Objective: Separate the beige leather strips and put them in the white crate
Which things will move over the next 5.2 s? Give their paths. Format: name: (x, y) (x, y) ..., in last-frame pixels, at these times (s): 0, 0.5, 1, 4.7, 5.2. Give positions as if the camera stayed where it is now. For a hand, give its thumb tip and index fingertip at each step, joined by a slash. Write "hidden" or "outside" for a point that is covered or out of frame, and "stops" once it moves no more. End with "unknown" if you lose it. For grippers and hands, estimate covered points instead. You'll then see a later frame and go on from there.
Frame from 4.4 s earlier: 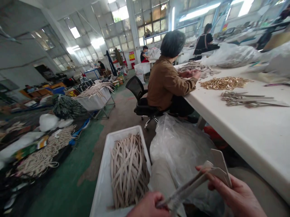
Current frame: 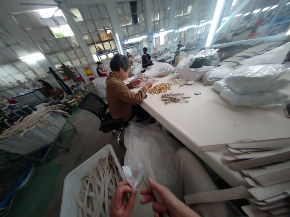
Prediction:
beige leather strip: (155, 186) (156, 166) (159, 157) hidden hidden
clear plastic sleeve: (133, 178) (145, 193) (150, 168) hidden hidden
right hand: (149, 176)/(143, 192) (144, 171)/(148, 174) (148, 165)/(152, 172) unknown

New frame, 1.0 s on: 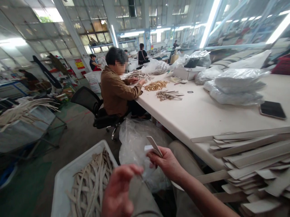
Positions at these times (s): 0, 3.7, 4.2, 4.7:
beige leather strip: (155, 148) hidden hidden (159, 170)
clear plastic sleeve: (148, 158) hidden hidden (125, 171)

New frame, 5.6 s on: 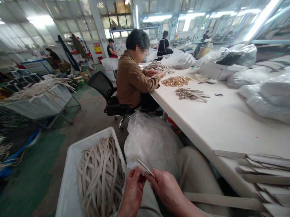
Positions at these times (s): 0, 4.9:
beige leather strip: (147, 169) (132, 155)
clear plastic sleeve: (135, 166) (132, 155)
left hand: (140, 168)/(139, 168) (135, 163)/(136, 159)
right hand: (146, 172)/(150, 186) (170, 167)/(157, 165)

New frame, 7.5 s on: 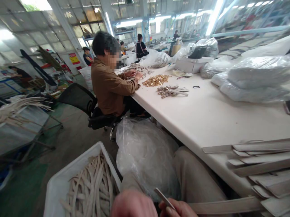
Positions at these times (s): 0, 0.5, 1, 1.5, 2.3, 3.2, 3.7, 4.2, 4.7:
beige leather strip: hidden hidden (166, 196) (161, 197) (132, 187) outside outside (131, 213) (123, 215)
clear plastic sleeve: hidden (138, 149) (142, 180) outside outside (99, 213) (125, 206) (109, 206) (106, 212)

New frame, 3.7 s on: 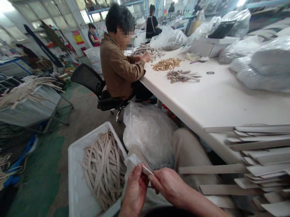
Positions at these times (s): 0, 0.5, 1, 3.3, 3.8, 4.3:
beige leather strip: (148, 171) (139, 166) (133, 167) (139, 176) (130, 148) (152, 148)
clear plastic sleeve: (135, 162) (122, 161) (120, 163) (139, 176) (130, 148) (152, 148)
left hand: (141, 166)/(143, 166) (134, 165)/(133, 164) (135, 169)/(138, 173) (119, 163)/(124, 160) (133, 156)/(135, 153) (155, 156)/(159, 164)
right hand: (149, 175)/(153, 191) (150, 171)/(153, 182) (147, 177)/(140, 168) unknown

